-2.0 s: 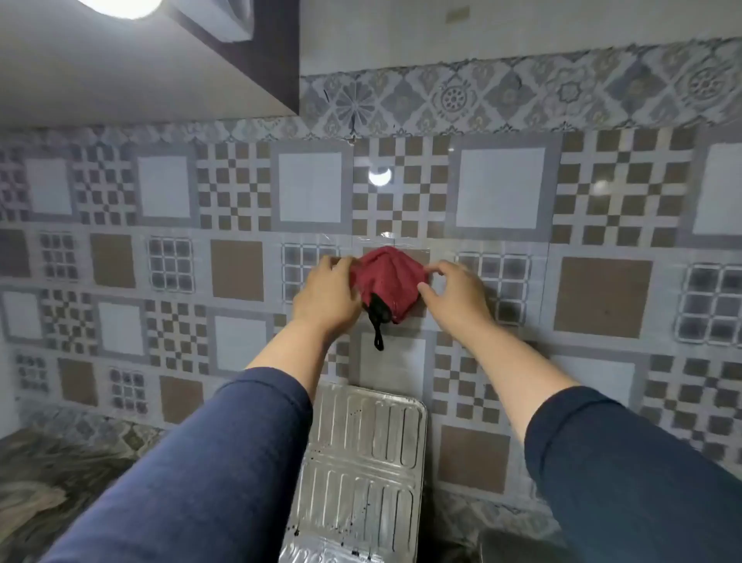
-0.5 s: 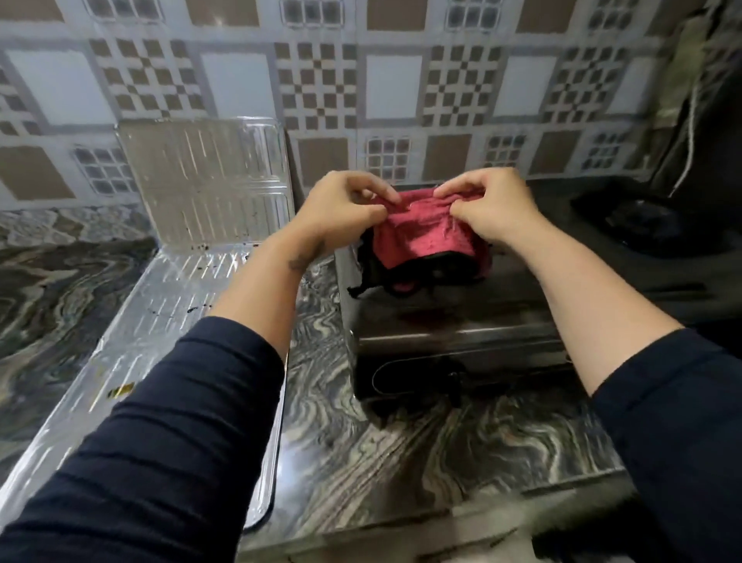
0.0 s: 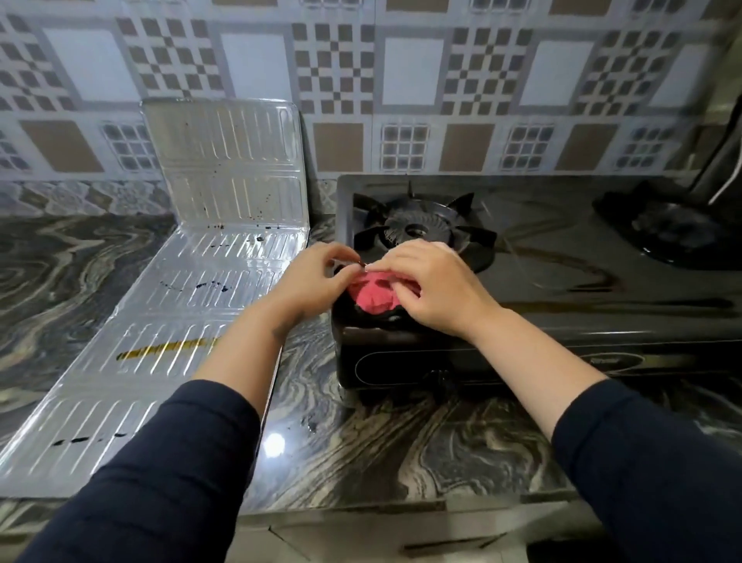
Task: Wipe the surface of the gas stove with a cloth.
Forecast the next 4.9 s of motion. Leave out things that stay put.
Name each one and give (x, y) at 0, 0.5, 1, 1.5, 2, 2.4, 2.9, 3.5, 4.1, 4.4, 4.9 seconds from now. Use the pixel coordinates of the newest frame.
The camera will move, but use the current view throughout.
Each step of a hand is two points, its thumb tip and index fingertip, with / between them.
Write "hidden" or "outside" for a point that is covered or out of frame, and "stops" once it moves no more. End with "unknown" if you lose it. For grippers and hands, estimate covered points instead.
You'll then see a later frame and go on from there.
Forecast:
red cloth with black trim: (380, 293) (472, 307) (522, 316) (491, 317) (656, 302) (642, 315) (732, 309) outside (645, 304) (634, 305) (574, 235)
left hand: (354, 270)/(360, 264) (377, 276)/(391, 270) (422, 299)/(424, 290) (412, 273)/(418, 281) (520, 294)/(528, 277) (539, 295)/(547, 270) (591, 295)/(573, 259) (597, 296)/(568, 256) (584, 283)/(570, 255) (573, 258)/(565, 228) (531, 200)/(530, 185)
right hand: (394, 283)/(370, 270) (416, 304)/(401, 283) (468, 304)/(453, 283) (435, 309)/(422, 284) (610, 283)/(603, 263) (591, 296)/(582, 274) (704, 294)/(692, 275) outside (595, 281)/(597, 256) (602, 292)/(582, 262) (541, 212)/(545, 197)

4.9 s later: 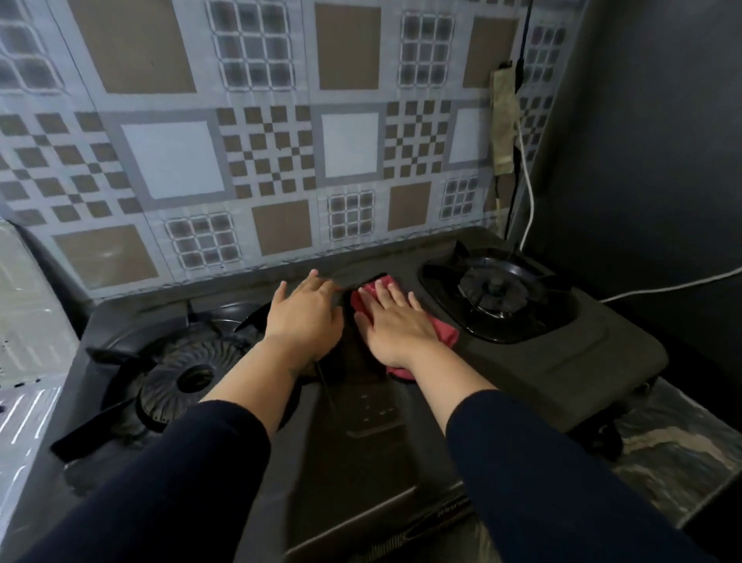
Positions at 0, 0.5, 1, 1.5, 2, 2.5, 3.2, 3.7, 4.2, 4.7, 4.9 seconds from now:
red cloth with black trim: (400, 325) (393, 281) (406, 255) (457, 240) (366, 284) (373, 383) (312, 283) (313, 307) (235, 292) (151, 311) (215, 292)
left hand: (339, 301)/(339, 278) (338, 267)/(337, 242) (344, 254)/(343, 226) (357, 248)/(361, 225) (305, 273)/(300, 249) (289, 307)/(266, 287) (282, 309)/(263, 282) (180, 329)/(156, 301) (160, 322)/(107, 302) (132, 326)/(82, 313) (135, 326)/(87, 313)
right hand: (357, 309)/(363, 284) (368, 261)/(381, 242) (382, 244)/(412, 229) (428, 229)/(465, 221) (337, 269)/(343, 252) (328, 380)/(323, 343) (282, 278)/(274, 263) (281, 309)/(271, 283) (194, 307)/(180, 283) (113, 314)/(99, 307) (189, 291)/(180, 284)

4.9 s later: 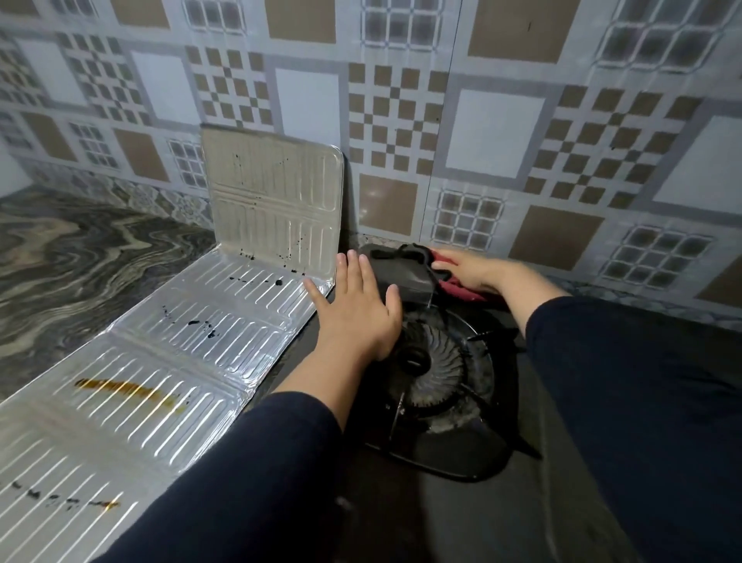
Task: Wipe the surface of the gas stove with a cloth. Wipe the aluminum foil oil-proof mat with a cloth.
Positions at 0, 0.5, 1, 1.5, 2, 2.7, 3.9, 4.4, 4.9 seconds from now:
red cloth with black trim: (452, 276) (548, 345) (537, 516) (294, 525) (178, 464) (82, 524) (108, 471) (20, 485) (57, 414)
left hand: (389, 283)/(361, 252) (394, 289)/(363, 257) (399, 300)/(372, 264) (276, 303)/(287, 282) (35, 456)/(32, 430) outside outside outside outside
right hand: (433, 266)/(427, 254) (535, 333)/(531, 302) (520, 485)/(538, 433) (217, 484)/(284, 442) (122, 411)/(126, 394) (30, 549)/(39, 499) (70, 472)/(74, 429) outside (9, 424)/(1, 403)

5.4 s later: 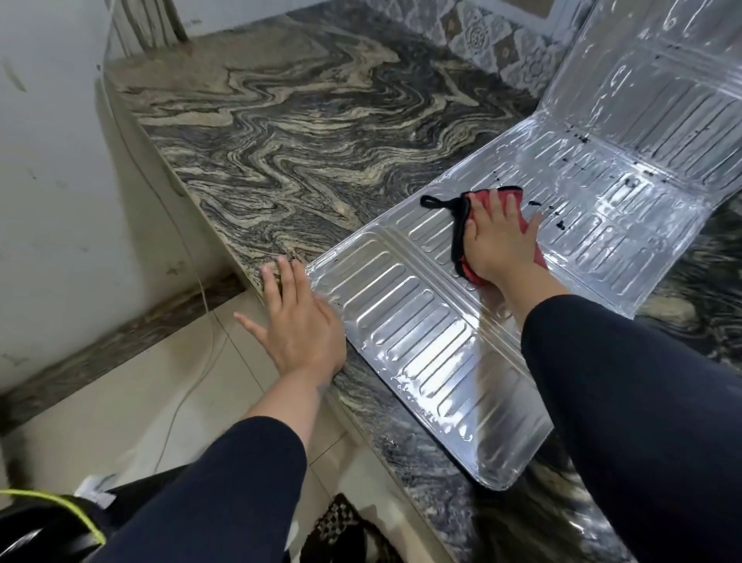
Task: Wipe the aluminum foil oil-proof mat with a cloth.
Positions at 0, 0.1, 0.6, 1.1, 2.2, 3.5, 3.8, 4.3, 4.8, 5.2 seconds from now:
red cloth with black trim: (496, 236) (463, 250) (360, 277) (466, 227) (450, 396) (526, 288) (468, 319) (444, 243) (412, 280) (552, 302)
folding aluminum foil mat: (539, 238) (539, 238) (539, 238) (539, 238) (450, 311) (392, 339) (378, 356) stops
left hand: (309, 295)/(291, 255) (309, 295)/(291, 254) (309, 294)/(292, 256) (309, 297)/(292, 254) (370, 272)/(358, 225) (350, 264)/(326, 226) (326, 255)/(308, 223) (322, 253)/(309, 221) (323, 257)/(310, 222) (318, 253)/(308, 220)
right hand: (469, 218)/(474, 194) (434, 234)/(436, 203) (327, 269)/(315, 243) (440, 211)/(440, 187) (411, 378)/(417, 330) (493, 273)/(497, 238) (429, 308)/(428, 269) (416, 229)/(412, 201) (380, 268)/(379, 235) (520, 284)/(523, 252)

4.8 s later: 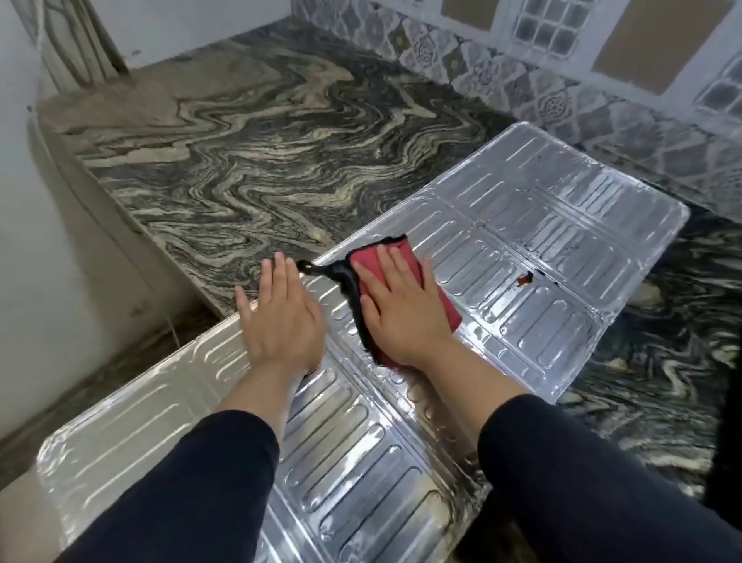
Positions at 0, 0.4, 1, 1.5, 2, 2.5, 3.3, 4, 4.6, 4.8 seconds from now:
red cloth with black trim: (397, 300) (532, 302) (476, 346) (590, 262) (412, 273) (530, 217) (428, 279) (442, 285) (561, 225) (638, 165)
folding aluminum foil mat: (377, 383) (377, 383) (350, 389) (362, 368) (362, 368) (362, 368) (354, 374) (334, 384) (335, 330) (335, 330)
left hand: (304, 288)/(285, 254) (298, 285)/(283, 252) (373, 266)/(349, 236) (383, 272)/(348, 233) (361, 271)/(344, 242) (372, 269)/(348, 233) (269, 257)/(251, 226) (273, 252)/(258, 221) (518, 192)/(480, 197) (682, 162)/(632, 158)
right hand: (364, 293)/(358, 259) (500, 289)/(498, 257) (438, 330)/(442, 287) (570, 245)/(578, 223) (389, 263)/(375, 238) (511, 198)/(518, 180) (402, 265)/(392, 238) (418, 272)/(410, 244) (591, 202)/(591, 159) (673, 150)/(684, 101)

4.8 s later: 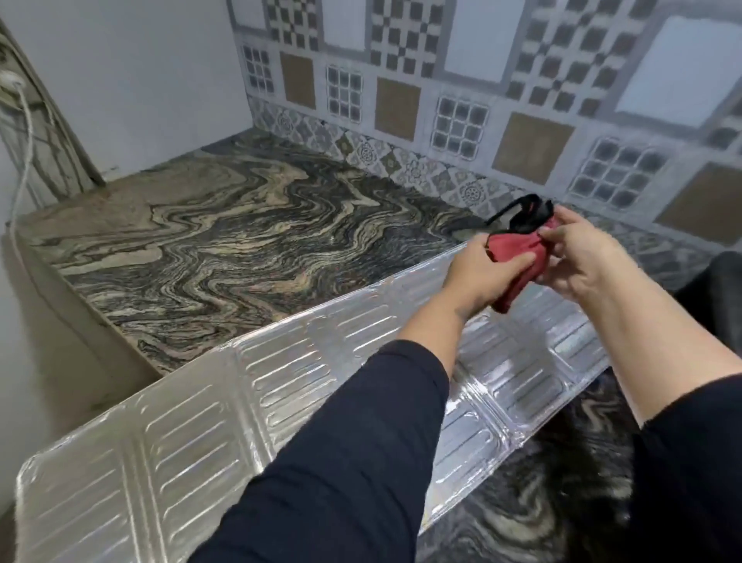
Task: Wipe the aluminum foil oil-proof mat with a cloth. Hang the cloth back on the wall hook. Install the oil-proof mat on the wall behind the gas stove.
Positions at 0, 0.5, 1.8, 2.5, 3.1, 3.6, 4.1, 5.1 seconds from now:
red cloth with black trim: (518, 253) (698, 108) outside hidden hidden hidden outside outside
folding aluminum foil mat: (307, 406) (307, 406) (307, 406) (307, 406) (356, 419) (280, 373) (450, 29) outside
left hand: (540, 254)/(513, 248) (693, 64)/(659, 53) outside (295, 292)/(297, 286) (249, 338)/(248, 346) (166, 227)/(165, 235) outside outside
right hand: (539, 242)/(540, 207) (672, 190)/(711, 98) outside (389, 268)/(373, 266) (343, 292)/(335, 301) (362, 207)/(350, 202) outside outside

